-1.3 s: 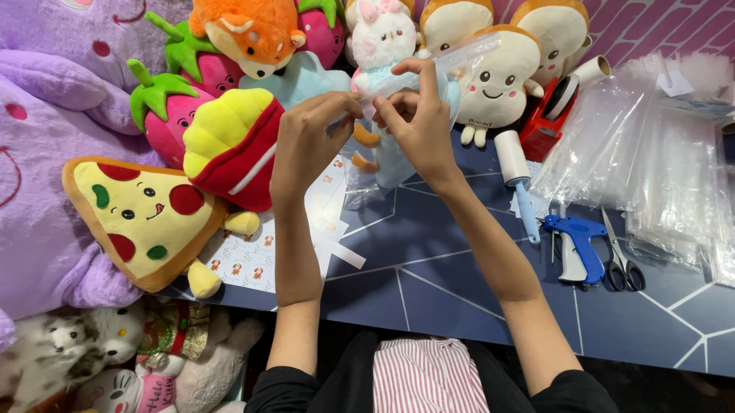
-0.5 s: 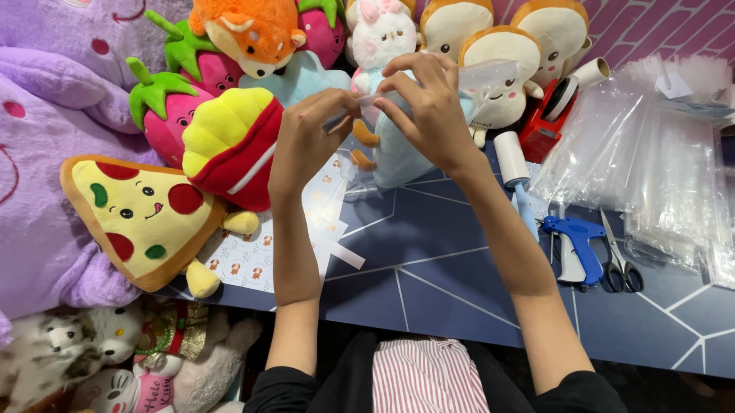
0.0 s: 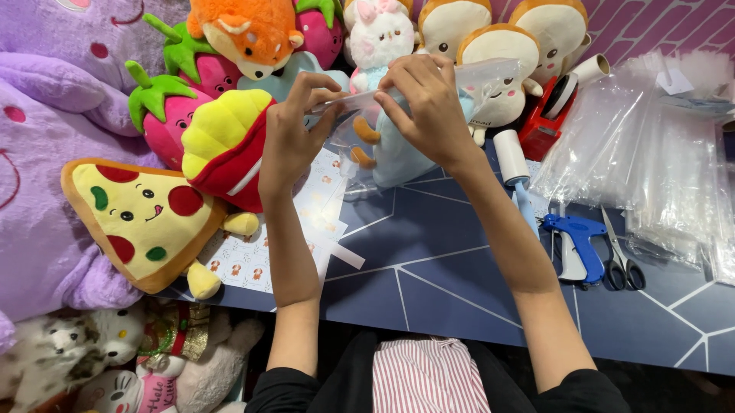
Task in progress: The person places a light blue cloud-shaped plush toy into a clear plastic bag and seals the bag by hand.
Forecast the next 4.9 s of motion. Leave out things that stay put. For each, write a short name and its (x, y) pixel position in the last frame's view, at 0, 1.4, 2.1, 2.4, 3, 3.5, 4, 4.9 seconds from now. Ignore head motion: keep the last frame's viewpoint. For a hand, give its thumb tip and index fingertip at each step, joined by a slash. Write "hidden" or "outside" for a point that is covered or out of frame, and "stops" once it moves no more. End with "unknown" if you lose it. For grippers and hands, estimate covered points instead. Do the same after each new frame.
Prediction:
light blue cloud plush toy: (411, 143) (416, 144) (454, 161) (458, 168) (449, 189) (454, 187) (453, 177) (446, 179)
clear plastic bag: (419, 132) (416, 140) (457, 175) (459, 182) (452, 180) (455, 176) (456, 170) (449, 170)
left hand: (343, 106)/(332, 93) (349, 112)/(350, 92) (409, 157)/(385, 160) (420, 167)/(390, 150) (384, 136)/(392, 138) (389, 203)/(390, 141) (397, 205)/(401, 148) (395, 186)/(390, 151)
right hand: (377, 92)/(384, 90) (482, 120)/(510, 85) (541, 134)/(554, 117) (518, 153)/(533, 132) (534, 148)/(539, 120) (521, 161)/(559, 125) (529, 157)/(554, 128) (511, 180)/(515, 153)

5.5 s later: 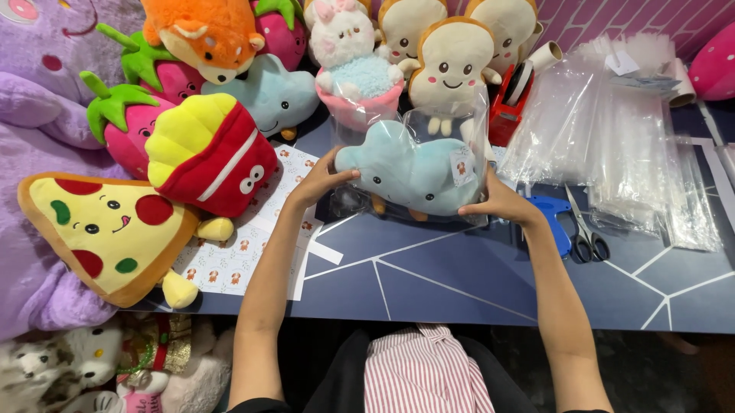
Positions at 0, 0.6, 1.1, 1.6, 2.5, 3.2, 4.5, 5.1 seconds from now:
light blue cloud plush toy: (410, 172) (407, 162) (409, 147) (410, 146) (408, 153) (409, 164) (412, 166) (414, 152)
clear plastic bag: (410, 161) (409, 156) (411, 151) (411, 148) (411, 152) (412, 153) (414, 150) (417, 137)
left hand: (363, 175)/(358, 152) (360, 175)/(353, 153) (363, 176)/(354, 147) (365, 174)/(353, 146) (359, 158)/(354, 143) (347, 148)/(346, 125) (338, 142)/(340, 137) (363, 171)/(355, 143)
right hand: (451, 219)/(471, 148) (453, 207)/(472, 139) (457, 188)/(471, 149) (461, 176)/(467, 153) (464, 180)/(472, 147) (461, 179)/(470, 145) (481, 157)/(482, 143) (491, 151)/(490, 137)

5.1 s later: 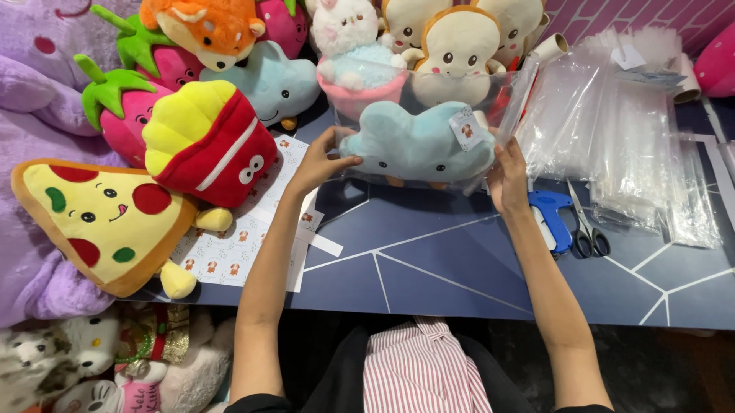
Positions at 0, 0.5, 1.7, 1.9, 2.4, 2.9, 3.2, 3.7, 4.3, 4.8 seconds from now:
light blue cloud plush toy: (416, 143) (401, 123) outside outside outside stops
clear plastic bag: (419, 128) (401, 100) outside outside outside stops
left hand: (364, 162)/(357, 133) (347, 144)/(332, 117) outside outside outside (270, 55)/(250, 32) (317, 109)/(306, 88) (352, 151)/(347, 130) (352, 148)/(347, 131) (350, 144)/(344, 130)
right hand: (495, 143)/(494, 129) (474, 125)/(483, 103) outside outside outside (439, 142)/(433, 127) (420, 189)/(415, 174) (430, 186)/(428, 170) (425, 186)/(427, 166) (435, 180)/(433, 164)

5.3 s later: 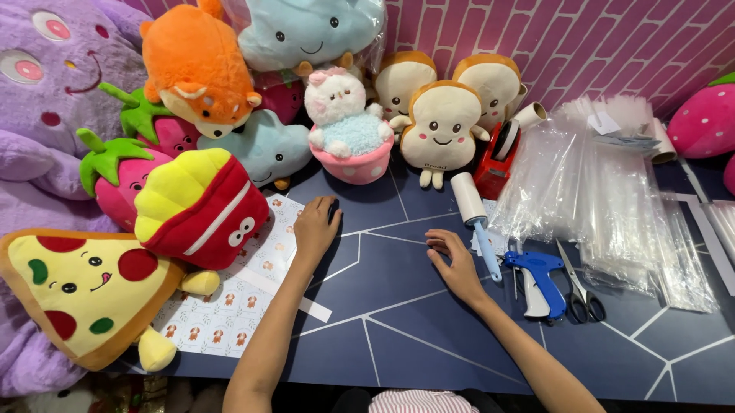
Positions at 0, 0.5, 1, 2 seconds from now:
left hand: (339, 211)/(334, 201) (336, 192)/(330, 184) (335, 194)/(331, 185) (331, 199)/(330, 189)
right hand: (429, 249)/(426, 236) (430, 248)/(427, 235) (430, 248)/(428, 234) (394, 213)/(396, 198)

